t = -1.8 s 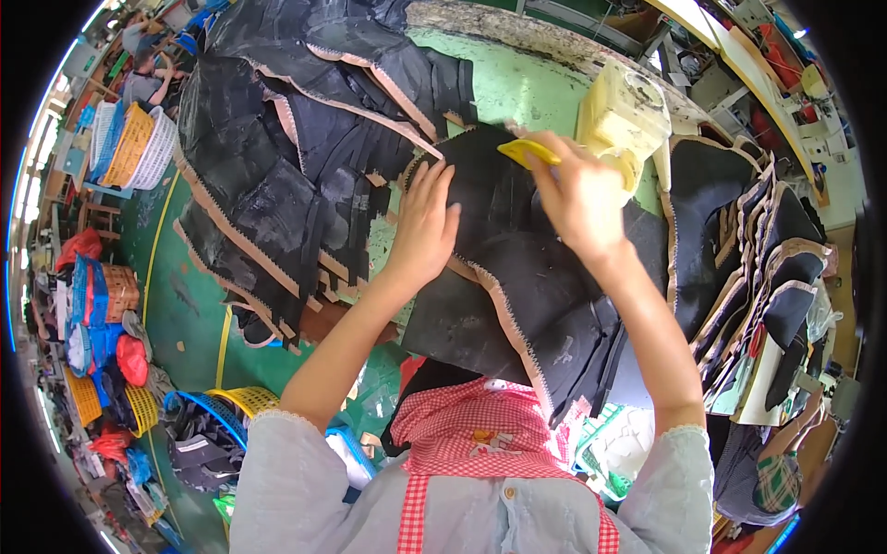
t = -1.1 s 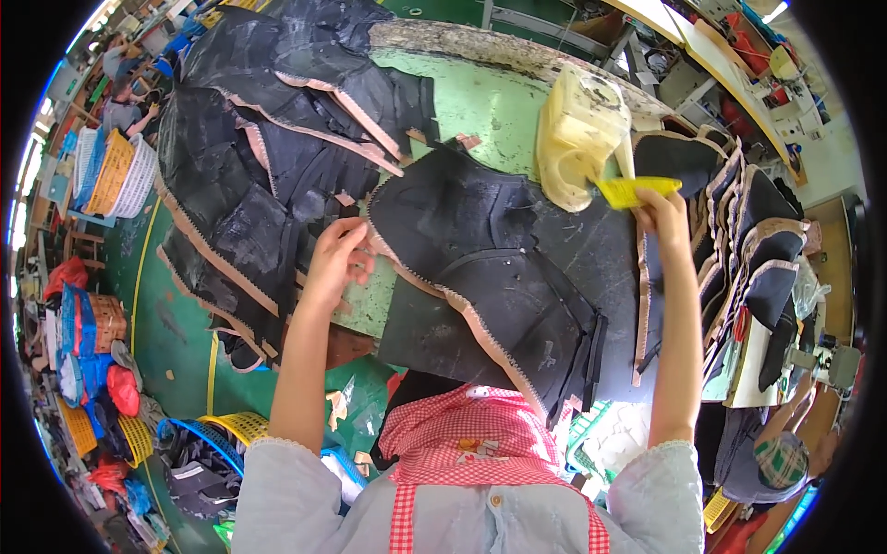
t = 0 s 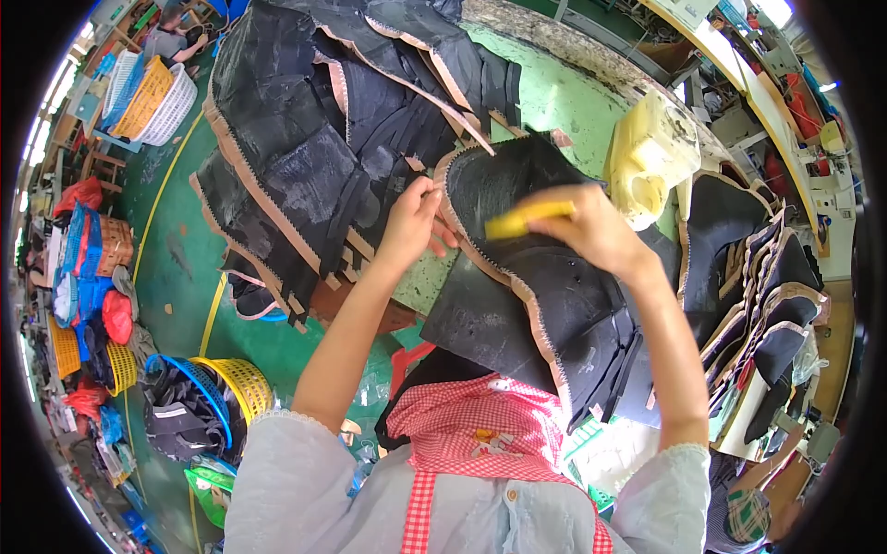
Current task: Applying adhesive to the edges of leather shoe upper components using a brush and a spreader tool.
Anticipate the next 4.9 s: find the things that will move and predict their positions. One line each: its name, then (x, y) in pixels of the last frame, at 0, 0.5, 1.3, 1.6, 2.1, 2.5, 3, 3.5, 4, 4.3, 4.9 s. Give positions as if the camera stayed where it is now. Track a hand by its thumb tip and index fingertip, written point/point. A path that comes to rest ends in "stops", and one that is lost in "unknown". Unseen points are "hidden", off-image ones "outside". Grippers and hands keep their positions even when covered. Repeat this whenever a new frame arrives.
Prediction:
yellow glue spreader: (527, 219) (666, 196) (617, 309) (568, 344) (594, 368) (658, 309) (691, 218) (602, 194) (571, 256) (664, 204) (576, 165)
black shoe upper with tan trim: (541, 256) (521, 234) (514, 229) (512, 236) (550, 236) (414, 26) (404, 35) stops
left hand: (440, 192)/(445, 197) (452, 146)/(460, 143) (461, 151)/(455, 131) (463, 153)/(457, 133) (510, 159)/(509, 142) outside (575, 161)/(586, 142) (537, 159)/(551, 144) (528, 165)/(550, 134) (444, 189)/(440, 168) (459, 221)/(452, 223)
right hand: (541, 224)/(532, 212) (677, 196)/(681, 206) (615, 312)/(612, 306) (577, 347)/(566, 337) (597, 375)/(593, 364) (663, 312)/(659, 309) (694, 215)/(686, 221) (611, 199)/(608, 188) (584, 260)/(581, 246) (666, 204)/(673, 215) (577, 168)/(579, 154)

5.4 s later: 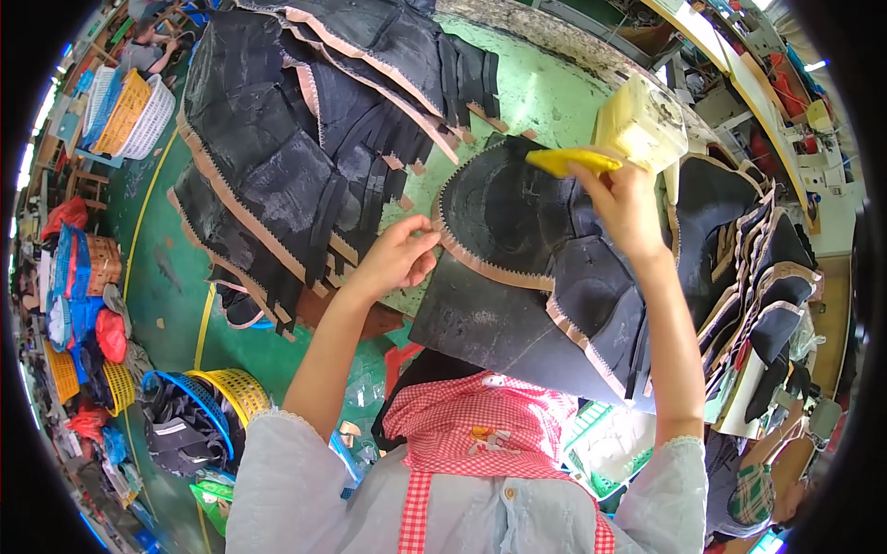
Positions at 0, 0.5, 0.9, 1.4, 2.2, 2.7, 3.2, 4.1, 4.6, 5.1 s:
yellow glue spreader: (571, 162) (535, 193) (664, 173) (585, 194) (549, 315) (595, 356) (626, 310) (657, 296) (591, 218) (578, 239)
black shoe upper with tan trim: (547, 242) (553, 249) (547, 245) (535, 221) (518, 227) (515, 232) (519, 225) (529, 230) (546, 238) (538, 228)
left hand: (439, 234)/(436, 242) (439, 197)/(438, 198) (441, 152)/(441, 152) (449, 123)/(452, 113) (460, 119)/(461, 106) (460, 119)/(459, 104) (456, 121)/(456, 104) (459, 121)/(458, 110) (520, 173)/(528, 160) (460, 152)/(454, 151)
right hand: (567, 191)/(569, 184) (548, 213)/(545, 200) (661, 187)/(671, 201) (597, 210)/(591, 209) (569, 313)/(558, 300) (610, 356)/(603, 341) (637, 322)/(636, 311) (657, 304)/(658, 294) (595, 225)/(597, 215) (584, 242)/(585, 231)

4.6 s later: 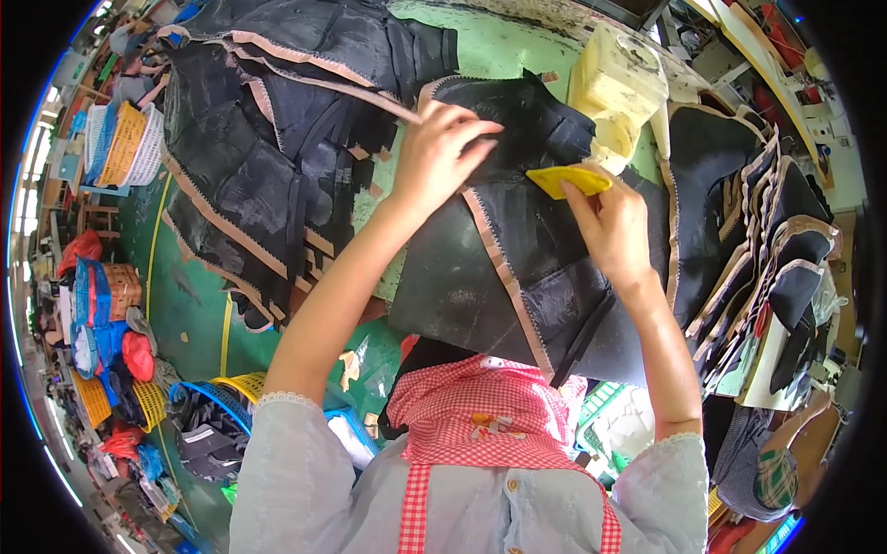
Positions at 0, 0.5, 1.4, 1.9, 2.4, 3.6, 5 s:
yellow glue spreader: (568, 180) (560, 203) (471, 154) (674, 126) (634, 133) (689, 161) (689, 161)
black shoe upper with tan trim: (527, 208) (520, 198) (511, 206) (495, 146) (334, 38) stops
black shoe upper with tan trim: (700, 180) (700, 180) (700, 180) (700, 180) (700, 180) (671, 238) (658, 256)
left hand: (486, 143)/(491, 129) (423, 132)/(417, 132) (418, 135)/(415, 149) (375, 68)/(382, 65) (111, 70)/(105, 56) (658, 76)/(650, 69) (633, 310)/(624, 306)
right hand: (568, 186)/(570, 175) (558, 206)/(557, 194) (483, 151)/(492, 149) (673, 134)/(666, 128) (629, 137)/(643, 157) (716, 226)/(734, 206) (742, 259)/(725, 266)

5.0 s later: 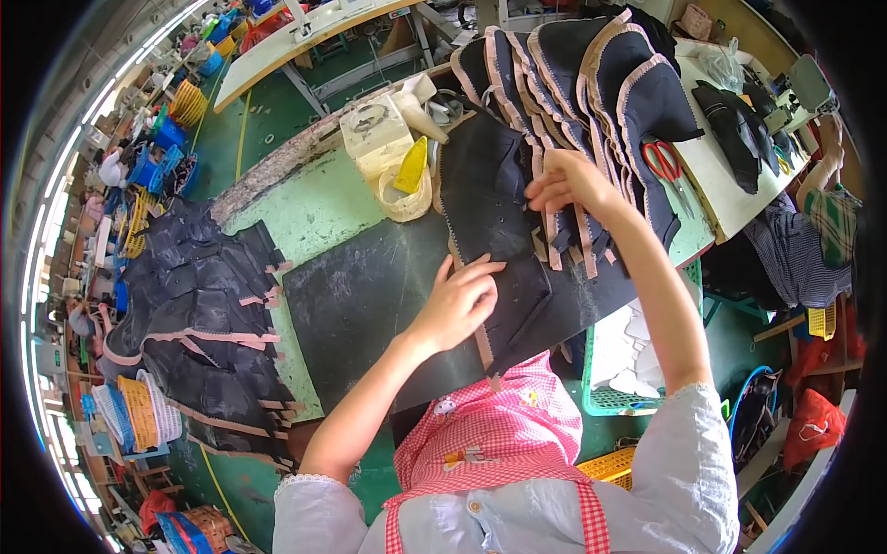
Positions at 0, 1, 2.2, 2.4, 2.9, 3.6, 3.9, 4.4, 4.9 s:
stack of black shoe uppers: (651, 125) (651, 125) (651, 125) (651, 125) (643, 149) outside outside (415, 5) (454, 23)
stack of black shoe uppers: (614, 76) (614, 76) (614, 76) (614, 76) (614, 76) (614, 76) (614, 76) (629, 40) outside
left hand: (492, 298)/(484, 301) (483, 331)/(446, 381) (430, 417)/(447, 403) (447, 292)/(448, 258) (622, 162)/(595, 160) outside outside outside outside
right hand: (547, 162)/(541, 184) (486, 324)/(486, 320) (567, 246)/(568, 232) (661, 190)/(672, 200) (628, 167)/(628, 190) unknown

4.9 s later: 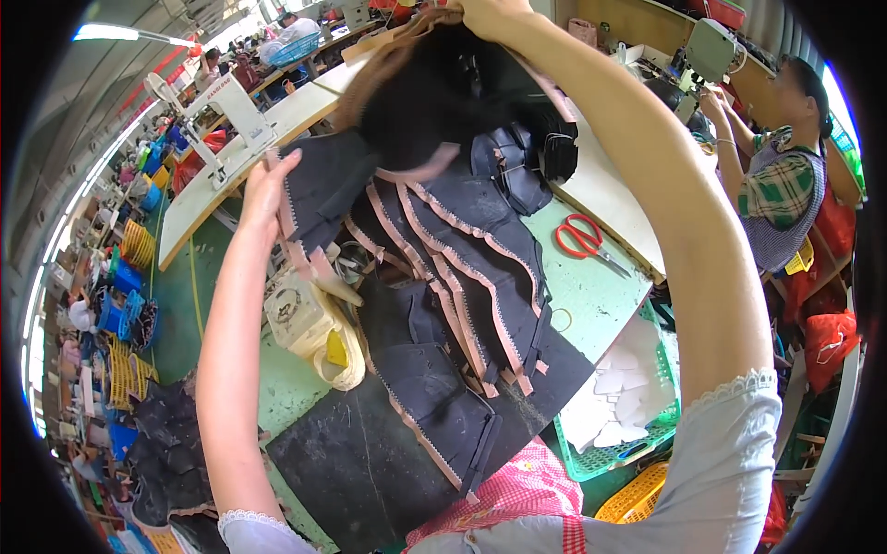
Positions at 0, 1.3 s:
stack of black shoe uppers: (326, 187) (421, 291)
stack of black shoe uppers: (443, 90) (417, 244)
left hand: (299, 151)/(297, 147) (291, 253)/(370, 255)
right hand: (464, 10)/(455, 8) (411, 207)/(416, 227)

